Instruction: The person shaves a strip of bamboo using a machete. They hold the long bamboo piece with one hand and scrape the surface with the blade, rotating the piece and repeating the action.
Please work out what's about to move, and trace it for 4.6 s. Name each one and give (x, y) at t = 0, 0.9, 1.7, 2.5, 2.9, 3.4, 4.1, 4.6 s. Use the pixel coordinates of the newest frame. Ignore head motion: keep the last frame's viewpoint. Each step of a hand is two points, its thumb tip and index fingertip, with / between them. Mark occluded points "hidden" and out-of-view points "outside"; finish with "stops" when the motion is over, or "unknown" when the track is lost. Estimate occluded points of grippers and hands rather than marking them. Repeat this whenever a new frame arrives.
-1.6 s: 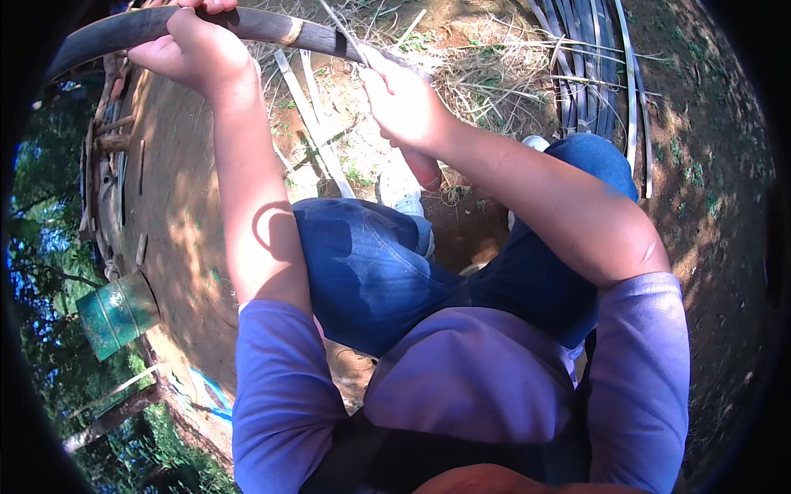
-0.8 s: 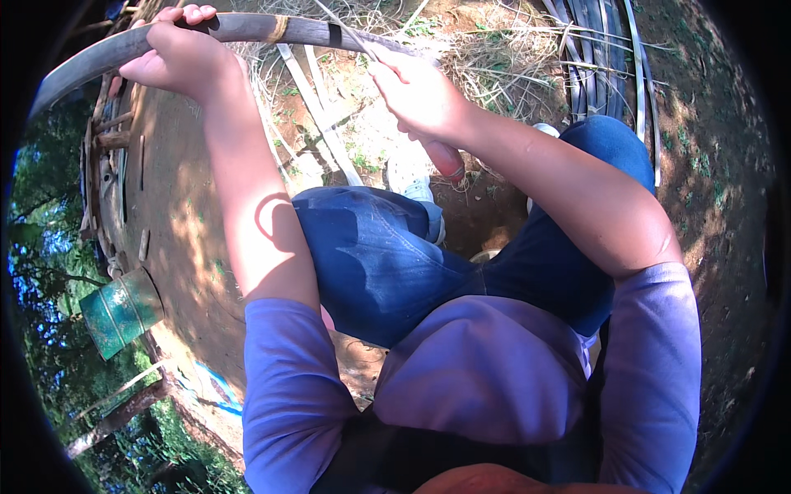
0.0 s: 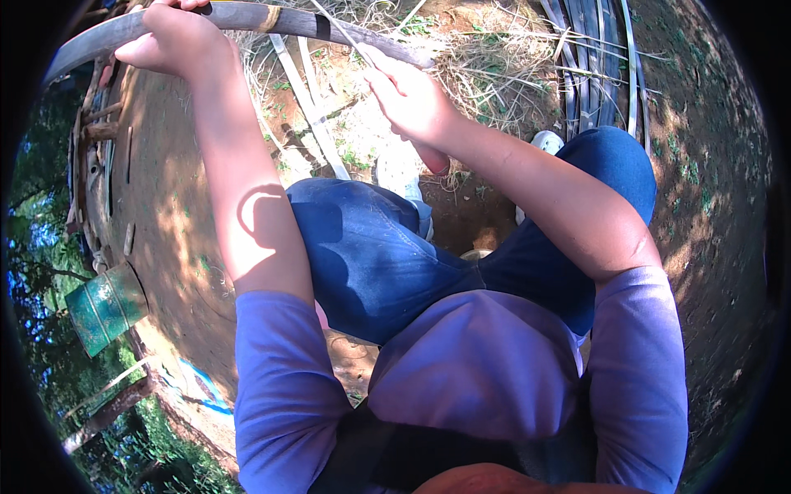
long bamboo strip: (237, 16) (242, 3) (224, 27) (218, 24) (206, 21) (220, 19) (271, 5) (269, 2)
machete with reddish wooden handle: (367, 62) (455, 100) (407, 84) (469, 85) (489, 57) (472, 23) (411, 68) (422, 62)
left hand: (167, 6)/(140, 21) outside (152, 24)/(138, 31) (112, 69)/(136, 18) (127, 28)/(137, 22) (139, 12)/outside (137, 5)/outside unknown
right hand: (370, 77)/(365, 57) (456, 103)/(452, 97) (407, 91)/(403, 92) (463, 84)/(458, 91) (478, 46)/(476, 54) (461, 47)/(451, 23) (408, 108)/(396, 66) (417, 102)/(410, 82)

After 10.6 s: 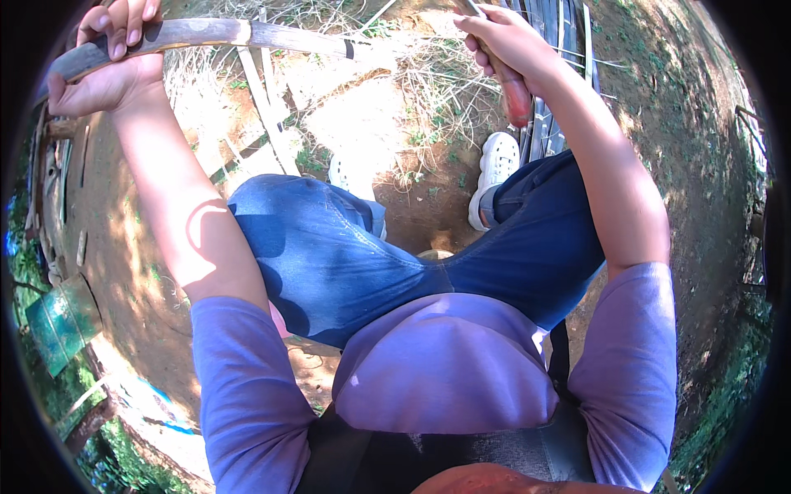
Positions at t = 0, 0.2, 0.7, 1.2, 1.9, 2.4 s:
long bamboo strip: (213, 32) (214, 27) outside hidden hidden hidden
machete with reddish wooden handle: (483, 22) (474, 31) (454, 50) (390, 27) (395, 35) (394, 42)
right hand: (459, 22)/(462, 30) (455, 46)/(454, 46) (437, 63)/(441, 67) (410, 46)/(414, 97) (410, 58)/(417, 94) (402, 61)/(410, 92)

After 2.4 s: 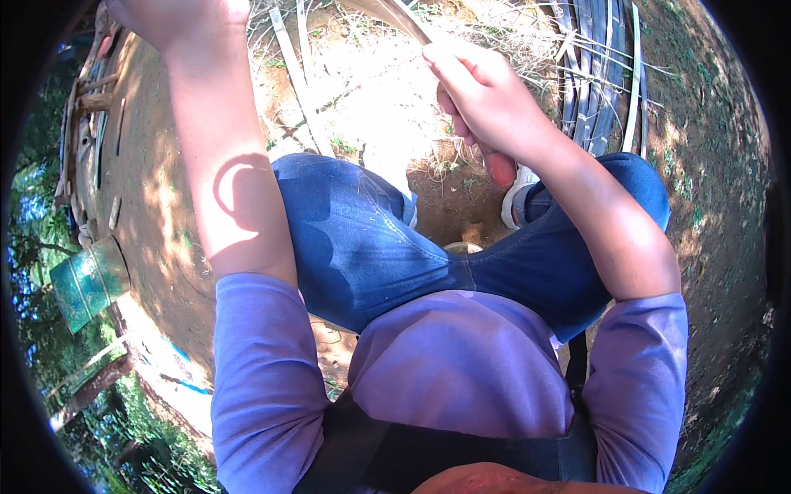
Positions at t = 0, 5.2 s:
machete with reddish wooden handle: (418, 35) (429, 73)
right hand: (426, 55)/(436, 88) (429, 72)/(427, 85)

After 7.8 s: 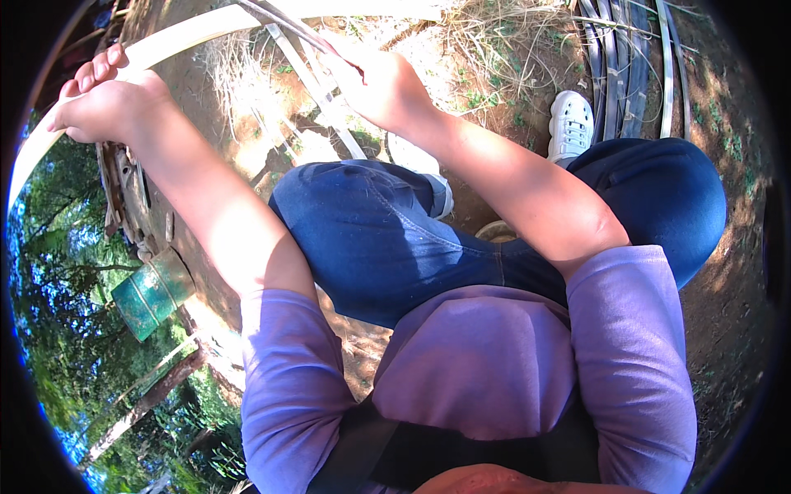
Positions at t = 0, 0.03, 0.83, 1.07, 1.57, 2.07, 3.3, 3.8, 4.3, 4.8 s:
long bamboo strip: (192, 31) (190, 30) (195, 24) (207, 15) (221, 9) (229, 10) (238, 15) (238, 19) (235, 38) (214, 55)
machete with reddish wooden handle: (324, 46) (326, 46) (371, 27) (388, 38) (406, 27) (413, 31) (408, 25) (446, 32) (461, 46) (394, 71)
right hand: (331, 68)/(329, 46) (328, 69)/(326, 48) (370, 47)/(385, 70) (383, 47)/(391, 61) (400, 42)/(401, 59) (417, 44)/(415, 54) (422, 40)/(422, 49) (446, 36)/(444, 38) (463, 51)/(459, 63) (390, 62)/(391, 76)

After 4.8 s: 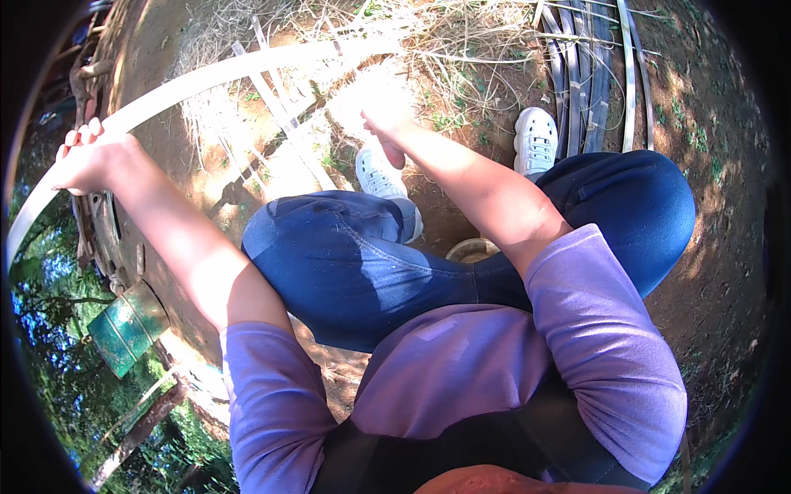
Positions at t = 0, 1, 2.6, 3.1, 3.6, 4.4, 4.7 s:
long bamboo strip: (185, 85) (198, 69) hidden hidden hidden (173, 77) (159, 88)
machete with reddish wooden handle: (361, 99) (420, 77) (407, 71) (401, 68) (421, 74) (306, 109) (390, 96)
left hand: (56, 173)/(67, 152) (42, 160)/(55, 148) unknown
right hand: (357, 90)/(358, 104) (412, 81)/(410, 91) (402, 79)/(400, 84) (405, 78)/(404, 86) (421, 79)/(421, 86) (314, 123)/(302, 102) (395, 109)/(398, 116)

